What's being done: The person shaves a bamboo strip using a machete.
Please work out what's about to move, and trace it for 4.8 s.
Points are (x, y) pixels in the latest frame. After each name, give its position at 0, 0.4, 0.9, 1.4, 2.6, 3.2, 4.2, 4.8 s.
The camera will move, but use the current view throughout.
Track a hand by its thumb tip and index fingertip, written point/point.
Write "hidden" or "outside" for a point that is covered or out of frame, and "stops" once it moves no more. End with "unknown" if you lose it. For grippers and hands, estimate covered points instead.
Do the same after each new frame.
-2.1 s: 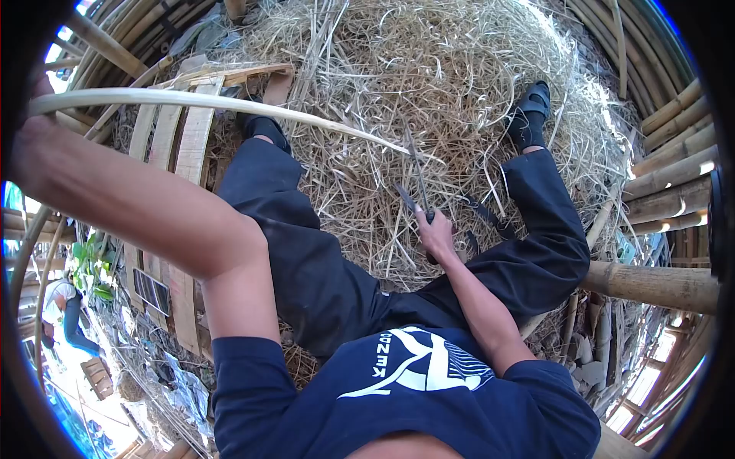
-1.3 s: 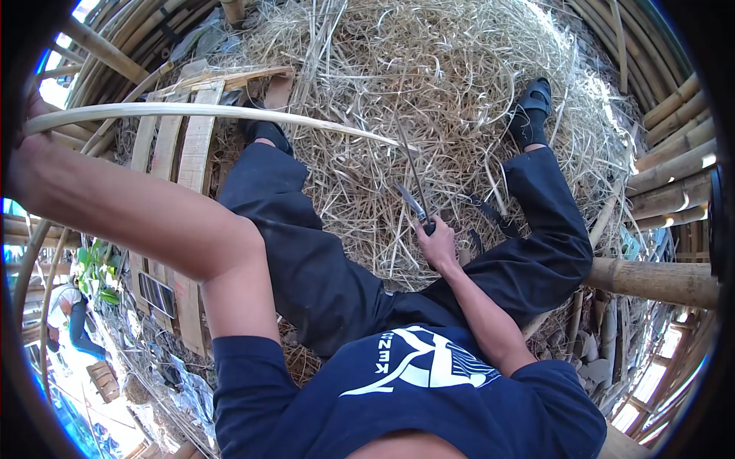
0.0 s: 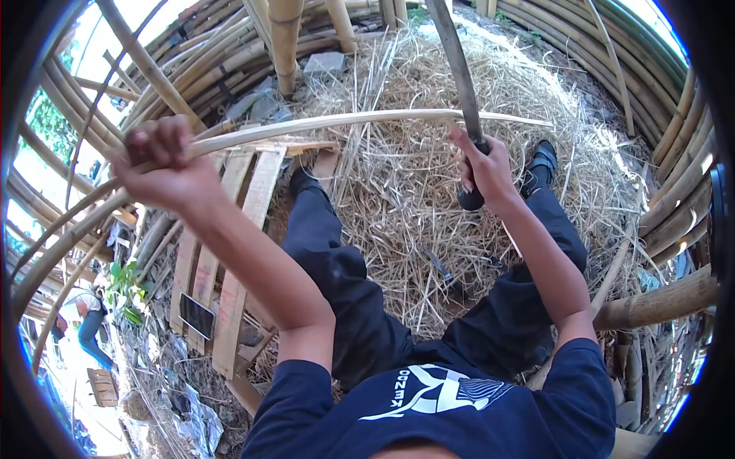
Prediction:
long pale bamboo strip: (224, 140) (356, 121) (404, 175) (406, 190) (424, 165) (425, 172) (425, 179) (418, 172)
machete with black handle: (465, 92) (491, 83) (482, 106) (474, 104) (450, 103) (439, 108) (440, 136) (422, 180)
left hand: (109, 157)/(144, 142) (323, 104)/(351, 91) (392, 170)/(391, 148) (395, 213)/(444, 213) (420, 180)/(422, 193) (434, 194)/(432, 186) (419, 199)/(425, 195) (415, 197)/(419, 193)
right hand: (455, 134)/(452, 143) (475, 81)/(467, 94) (457, 108)/(457, 113) (450, 116)/(454, 121) (449, 129)/(454, 142) (467, 145)/(470, 142) (483, 163)/(487, 162) (474, 182)/(479, 180)

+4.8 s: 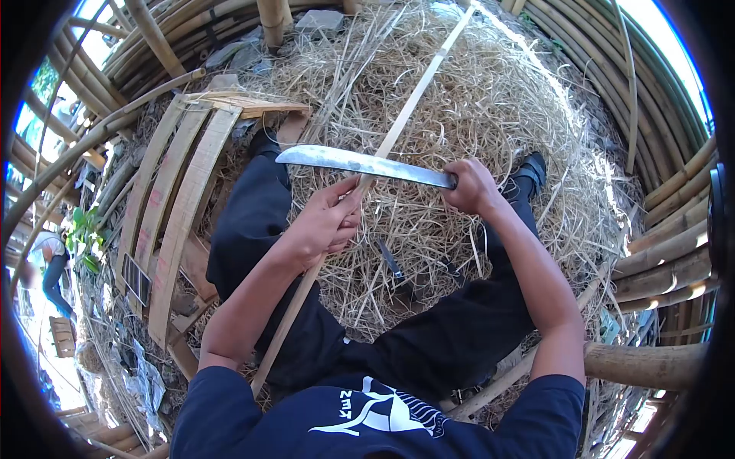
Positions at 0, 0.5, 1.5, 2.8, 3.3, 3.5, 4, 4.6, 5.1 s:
long pale bamboo strip: (374, 164) (365, 166) (374, 167) (367, 166) (380, 164) (385, 157) (371, 151) (346, 175) (368, 170)
machete with black handle: (385, 169) (483, 102) (488, 129) (356, 186) (369, 183) (373, 174) (376, 167) (538, 142) (376, 145)
left hand: (362, 194)/(371, 189) (339, 203)/(353, 197) (367, 199)/(379, 199) (361, 201)/(357, 212) (373, 198)/(377, 203) (376, 194)/(382, 199) (359, 194)/(371, 194) (333, 210)/(346, 212) (356, 207)/(371, 198)
right hand: (445, 184)/(452, 183) (496, 151)/(500, 155) (480, 152)/(482, 162) (425, 220)/(428, 215) (446, 195)/(451, 189) (449, 188)/(455, 182) (449, 175)/(454, 168) (529, 151)/(534, 162) (431, 210)/(439, 205)

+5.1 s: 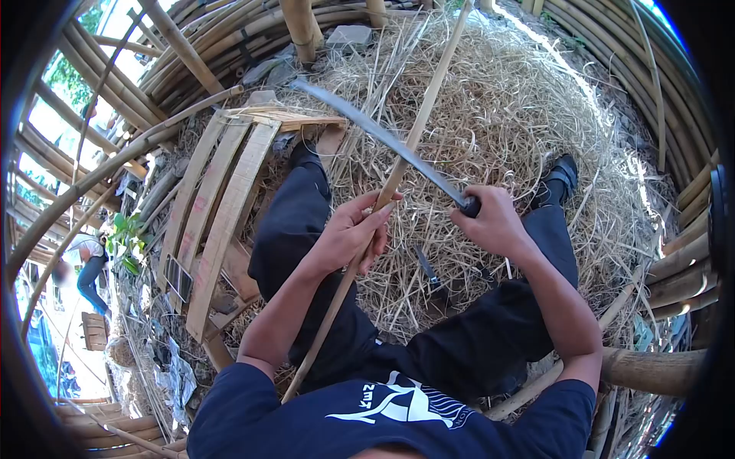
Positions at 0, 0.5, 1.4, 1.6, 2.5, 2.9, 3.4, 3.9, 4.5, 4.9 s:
long pale bamboo strip: (396, 174) (407, 168) (418, 142) (418, 138) (391, 155) (398, 157) (395, 171) (388, 166) (399, 167) (402, 171)
machete with black handle: (404, 151) (398, 183) (409, 152) (405, 151) (563, 141) (403, 165) (406, 155) (468, 115) (490, 114) (440, 151)
left hand: (386, 208)/(400, 200) (394, 204)/(400, 206) (413, 160)/(407, 167) (409, 167)/(404, 173) (377, 195)/(388, 180) (384, 198)/(384, 177) (387, 204)/(389, 184) (370, 211)/(370, 184) (364, 225)/(367, 202) (366, 228)/(367, 202)
right hand: (457, 211)/(466, 206) (448, 227)/(457, 227) (471, 187)/(474, 180) (474, 183)/(480, 178) (553, 153)/(555, 158) (470, 198)/(474, 191) (470, 180)/(471, 177) (498, 165)/(506, 167) (520, 160)/(523, 160) (499, 173)/(502, 172)

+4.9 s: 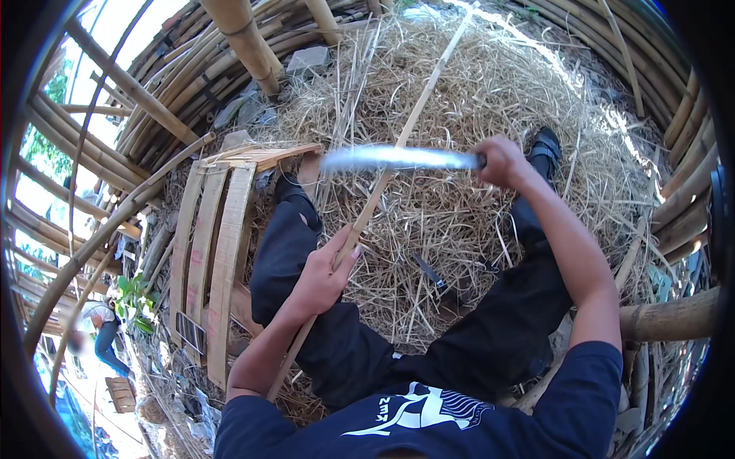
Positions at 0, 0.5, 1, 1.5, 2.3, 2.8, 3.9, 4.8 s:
long pale bamboo strip: (379, 189) (386, 187) (387, 189) (388, 191) (391, 189) (386, 182) (362, 192) (364, 184)
machete with black handle: (416, 157) (429, 155) (436, 156) (439, 154) (529, 99) (514, 107) (376, 191) (379, 194)
left hand: (356, 253)/(352, 227) (356, 257)/(354, 226) (353, 260)/(351, 230) (354, 262)/(353, 230) (352, 266)/(351, 237) (355, 247)/(360, 222) (354, 225)/(356, 197) (353, 225)/(366, 224)
right hand: (479, 165)/(481, 163) (492, 158)/(492, 155) (495, 161)/(496, 157) (501, 160)/(501, 156) (539, 134)/(545, 136) (518, 143)/(524, 155) (448, 211)/(450, 204) (448, 187)/(451, 180)

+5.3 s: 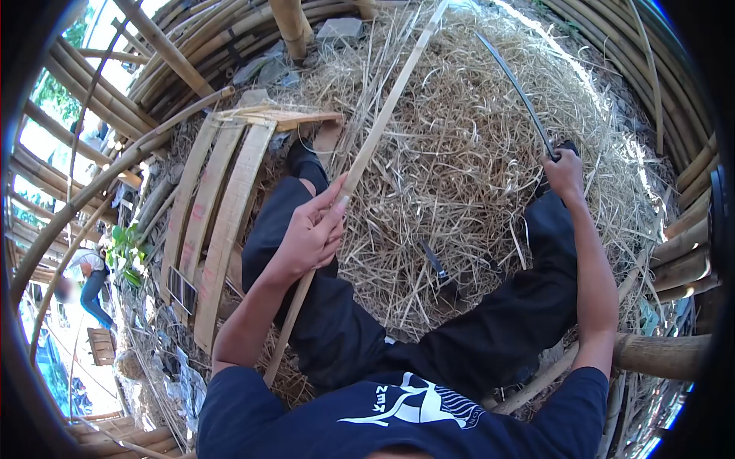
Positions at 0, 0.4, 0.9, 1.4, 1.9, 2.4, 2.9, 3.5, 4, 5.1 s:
long pale bamboo strip: (358, 168) (371, 179) (377, 178) (375, 183) (348, 161) (363, 168) (378, 165) (364, 171) (424, 185) (441, 172)
machete with black handle: (532, 112) (402, 160) (375, 196) (396, 165) (540, 101) (375, 183) (387, 178) (563, 113) (505, 99) (488, 93)
left hand: (345, 208)/(350, 178) (371, 201)/(380, 190) (375, 206)/(377, 212) (374, 202)/(385, 191) (336, 201)/(346, 180) (355, 201)/(360, 187) (369, 203)/(377, 202) (346, 217)/(355, 194) (403, 231)/(406, 211) (431, 183)/(435, 193)
right hand: (545, 155)/(554, 154) (466, 199)/(468, 193) (446, 216)/(449, 209) (463, 182)/(468, 176) (538, 136)/(543, 148) (447, 207)/(448, 198) (459, 189)/(463, 181) (551, 142)/(553, 155) (485, 114)/(487, 135) (467, 124)/(472, 138)

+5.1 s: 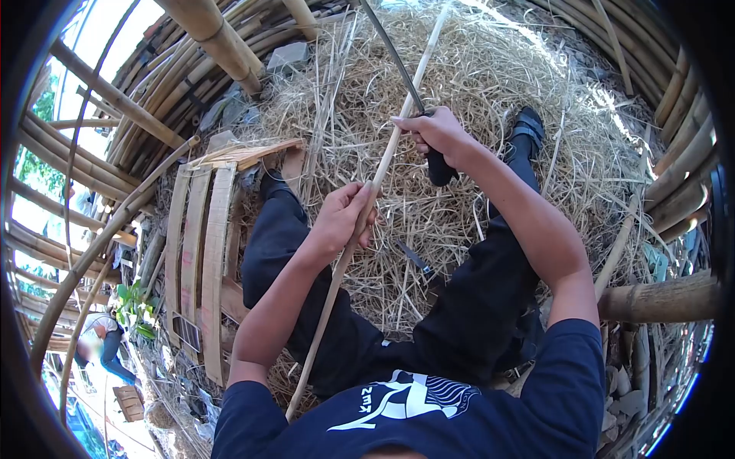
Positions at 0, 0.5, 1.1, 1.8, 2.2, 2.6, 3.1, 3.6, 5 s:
long pale bamboo strip: (380, 174) (381, 192) (356, 191) (358, 203) (355, 196) (363, 204) (373, 193) (372, 194) (368, 201)
machete with black handle: (409, 85) (412, 102) (360, 197) (382, 172) (378, 178) (453, 118) (412, 158) (424, 128) (458, 100)
left hand: (370, 187)/(380, 195) (376, 204)/(383, 206) (358, 209)/(361, 216) (358, 224)/(358, 227) (354, 226)/(349, 193) (353, 237)/(354, 204) (366, 229)/(368, 194) (362, 234)/(365, 197) (357, 243)/(359, 207)
right hand: (396, 121)/(405, 133) (404, 136)/(418, 148) (423, 215)/(425, 211) (445, 183)/(448, 180) (440, 187)/(441, 182) (488, 151)/(491, 148) (474, 165)/(473, 161) (478, 158)/(478, 157) (494, 136)/(500, 134)

